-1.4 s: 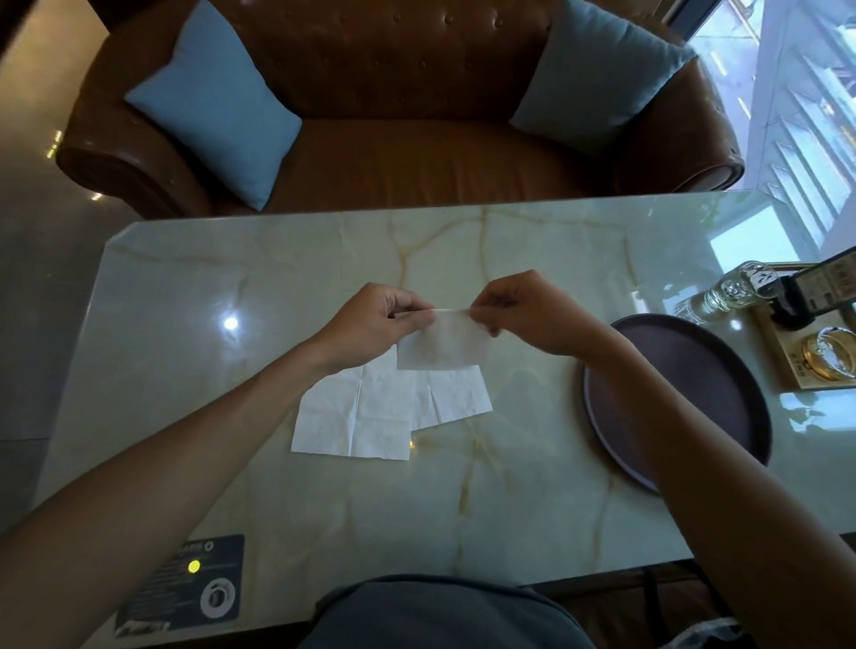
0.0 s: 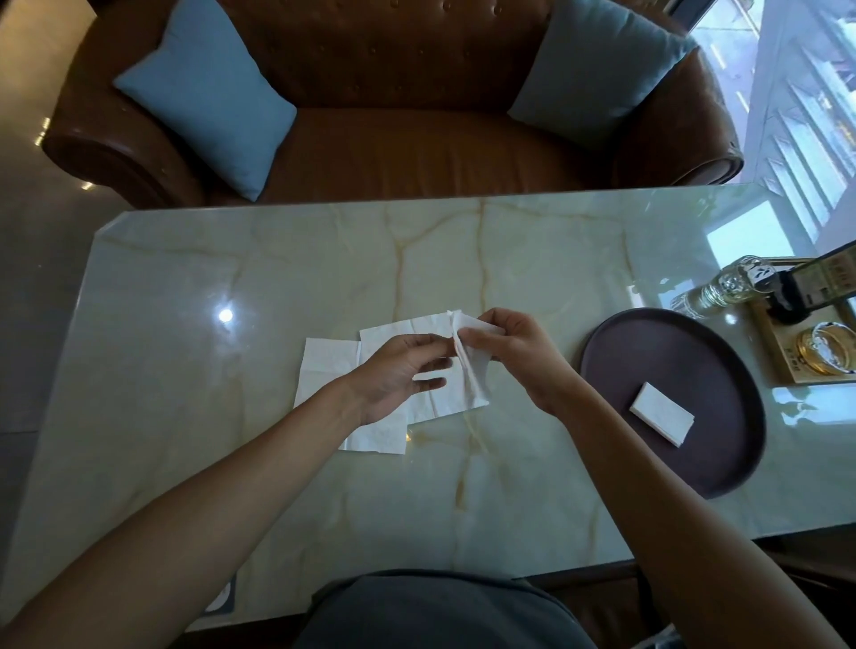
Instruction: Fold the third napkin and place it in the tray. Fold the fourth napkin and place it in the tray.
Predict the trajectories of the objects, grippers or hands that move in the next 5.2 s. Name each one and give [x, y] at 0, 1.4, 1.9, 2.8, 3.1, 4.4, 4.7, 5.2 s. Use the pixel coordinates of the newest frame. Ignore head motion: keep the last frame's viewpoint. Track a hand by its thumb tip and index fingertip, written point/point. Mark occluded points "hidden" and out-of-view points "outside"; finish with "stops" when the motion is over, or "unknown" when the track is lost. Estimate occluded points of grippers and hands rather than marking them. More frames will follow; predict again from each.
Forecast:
white paper napkin: [472, 355] [448, 360] [568, 390] [669, 414] stops
white paper napkin: [334, 375] [334, 375] [334, 375] [334, 375] [334, 375] [334, 375] [334, 375] [196, 347]
left hand: [456, 341]/[466, 347] [432, 327]/[436, 332] [557, 368]/[550, 359] [648, 401]/[654, 390] [641, 400]/[645, 391] [404, 363]/[386, 355] [338, 386]/[312, 386] [321, 400]/[305, 400]
right hand: [462, 334]/[469, 340] [522, 325]/[515, 341] [589, 392]/[574, 383] [689, 428]/[685, 430] [687, 426]/[685, 431] [458, 363]/[471, 347] [403, 386]/[423, 378] [378, 399]/[393, 412]

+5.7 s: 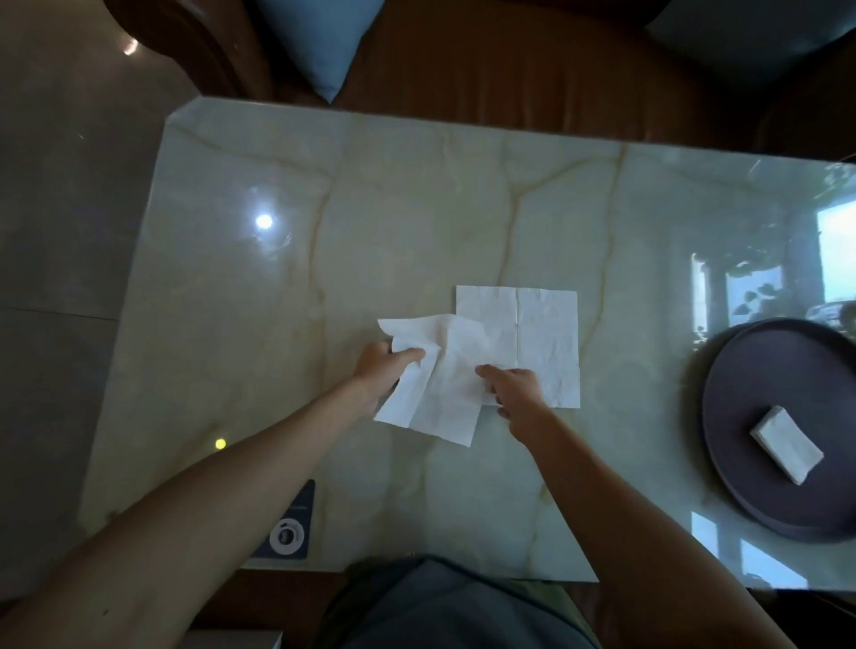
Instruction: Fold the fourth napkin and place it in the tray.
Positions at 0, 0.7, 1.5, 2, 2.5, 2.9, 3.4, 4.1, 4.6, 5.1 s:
white paper napkin: [435, 377] [468, 331] [540, 351] [523, 365] [573, 323] [576, 329] [553, 329] [536, 342] [494, 350] [499, 368]
left hand: [426, 354]/[419, 360] [470, 321]/[471, 312] [492, 332]/[491, 339] [482, 334]/[481, 341] [493, 302]/[512, 289] [479, 312]/[517, 303] [465, 270]/[501, 293] [492, 330]/[492, 333] [509, 363]/[482, 359] [502, 352]/[497, 289]
right hand: [477, 374]/[486, 386] [513, 353]/[501, 347] [609, 313]/[606, 312] [599, 339]/[596, 342] [669, 292]/[667, 280] [672, 298]/[697, 310] [660, 294]/[643, 276] [590, 332]/[589, 316] [518, 347]/[506, 324] [521, 337]/[516, 344]

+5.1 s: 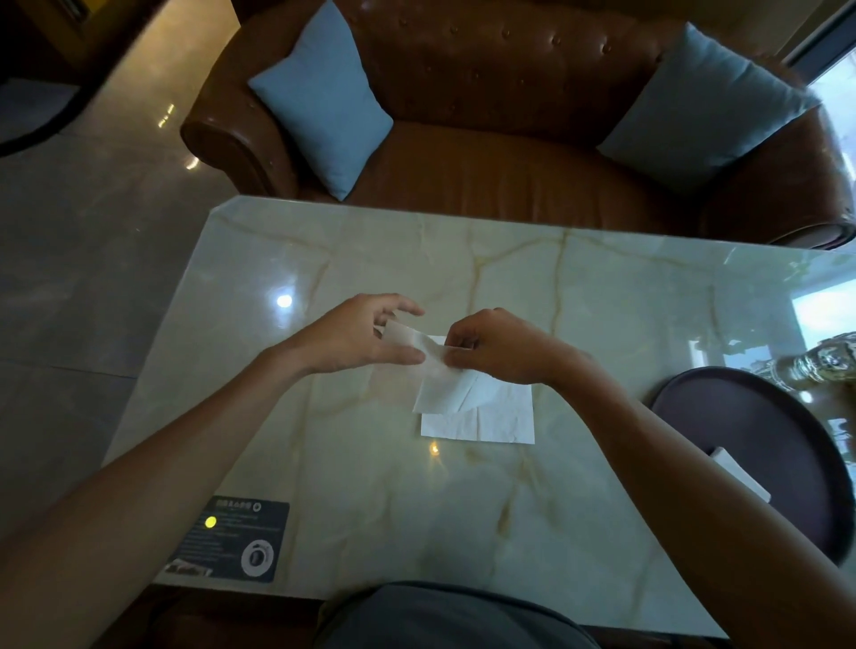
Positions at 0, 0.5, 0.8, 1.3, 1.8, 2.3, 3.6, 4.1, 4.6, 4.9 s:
white paper napkin: [431, 375] [452, 380] [453, 372] [453, 372] [434, 359] [456, 350] [464, 358] [466, 359] [454, 354] [458, 352]
left hand: [425, 355]/[427, 314] [452, 340]/[435, 358] [424, 334]/[405, 355] [413, 343]/[417, 358] [421, 333]/[426, 350] [428, 353]/[441, 353] [429, 320]/[438, 315] [447, 325]/[453, 331] [447, 319]/[451, 324] [438, 336]/[445, 321]
right hand: [447, 351]/[447, 359] [455, 341]/[459, 354] [488, 335]/[489, 347] [517, 334]/[515, 343] [486, 347]/[426, 389] [477, 334]/[462, 340] [482, 338]/[479, 334] [472, 330]/[469, 339] [472, 338]/[473, 322] [478, 328]/[474, 339]

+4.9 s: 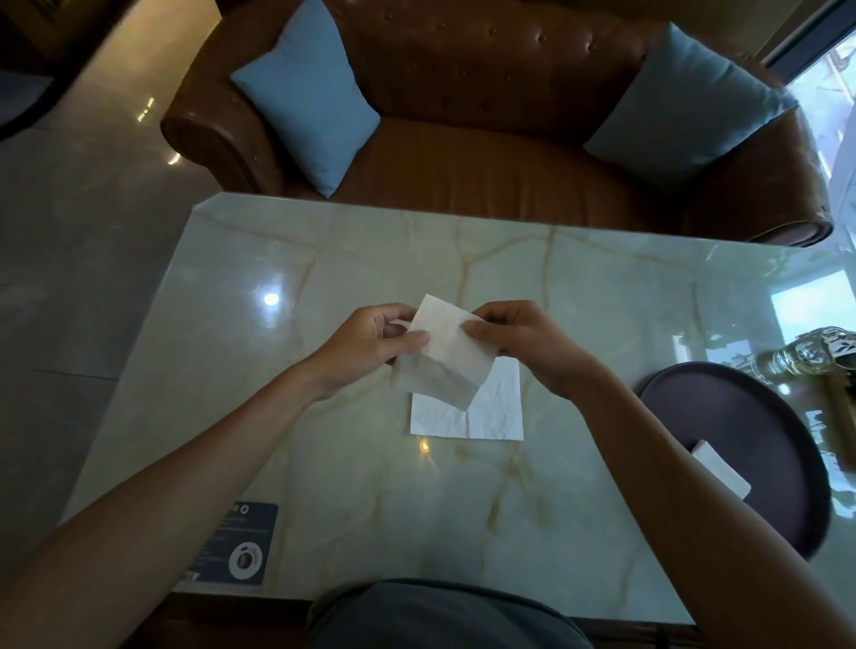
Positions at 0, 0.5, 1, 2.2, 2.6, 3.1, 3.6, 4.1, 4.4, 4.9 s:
white paper napkin: [447, 351] [440, 347] [448, 344] [455, 375] [484, 383] [654, 436] [722, 476] [713, 477] stops
left hand: [427, 334]/[433, 320] [418, 323]/[418, 283] [427, 353]/[431, 332] [439, 341]/[446, 351] [476, 351]/[478, 362] [649, 422]/[643, 412] [707, 455]/[713, 453] [704, 456]/[703, 447] [701, 455]/[698, 442] [697, 449]/[694, 440]
right hand: [467, 326]/[463, 337] [480, 337]/[482, 316] [477, 350]/[474, 334] [455, 345]/[464, 366] [546, 358]/[535, 359] [686, 444]/[673, 434] [752, 503]/[755, 507] [753, 504]/[746, 500] [752, 499]/[746, 503] [757, 511]/[750, 513]

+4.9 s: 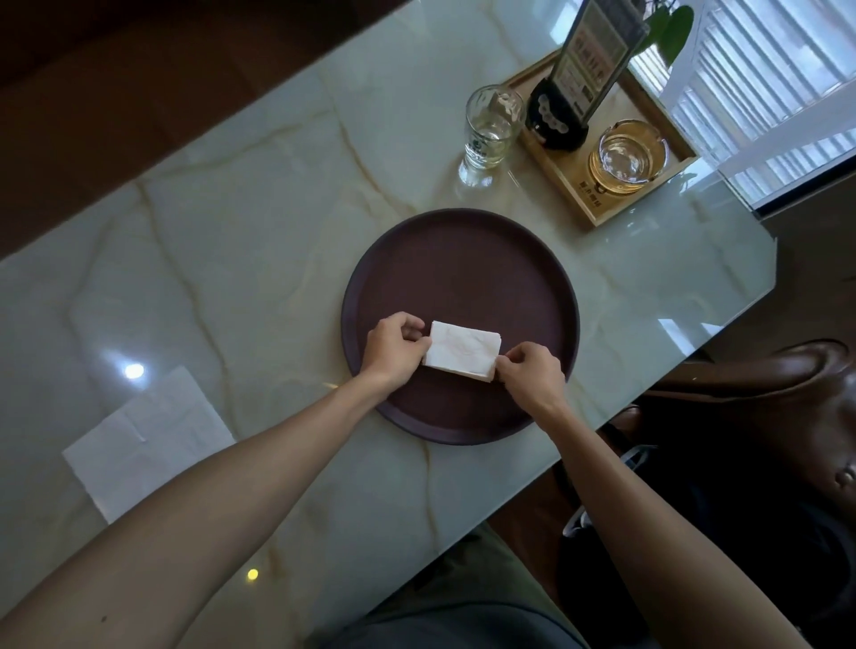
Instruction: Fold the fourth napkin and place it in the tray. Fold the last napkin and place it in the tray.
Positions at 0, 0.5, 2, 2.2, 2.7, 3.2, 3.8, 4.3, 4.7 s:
white paper napkin: [148, 444] [148, 444] [39, 512] [37, 533] [101, 533] [116, 515] [23, 524] [9, 555] [4, 549]
left hand: [425, 340]/[421, 330] [273, 376]/[265, 371] outside outside outside/[46, 599] [6, 592]/[20, 566] outside outside outside
right hand: [503, 362]/[499, 368] [343, 347]/[350, 349] [127, 492]/[168, 515] [69, 546]/[107, 573] [58, 562]/[57, 559] [114, 509]/[95, 510] [65, 482]/[18, 516] outside outside

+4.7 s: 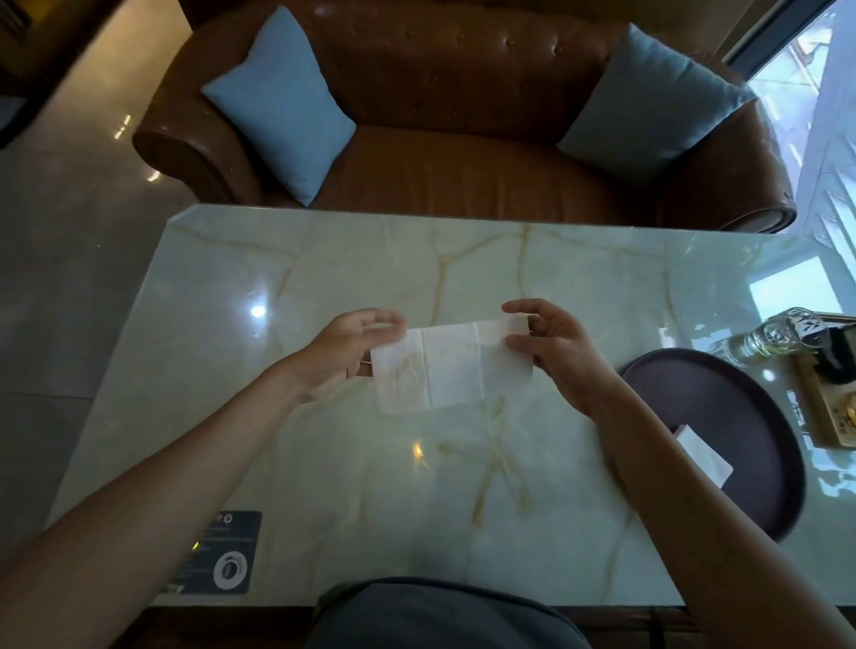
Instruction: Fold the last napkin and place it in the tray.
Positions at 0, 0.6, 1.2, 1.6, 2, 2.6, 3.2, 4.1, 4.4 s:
white paper napkin: [451, 364] [408, 375] [416, 358] [386, 339] [407, 340] [452, 359] [445, 335] [444, 347] [443, 360]
left hand: [403, 329]/[408, 330] [417, 346]/[423, 349] [386, 301]/[389, 313] [392, 295]/[400, 306] [386, 324]/[392, 328] [425, 352]/[438, 359] [416, 340]/[412, 328] [415, 344]/[420, 340] [427, 340]/[432, 338]
right hand: [509, 343]/[503, 312] [427, 353]/[424, 349] [473, 346]/[475, 362] [471, 358]/[458, 375] [437, 341]/[424, 338] [471, 352]/[457, 347] [471, 340]/[467, 339] [470, 343]/[468, 339] [469, 337]/[467, 333]

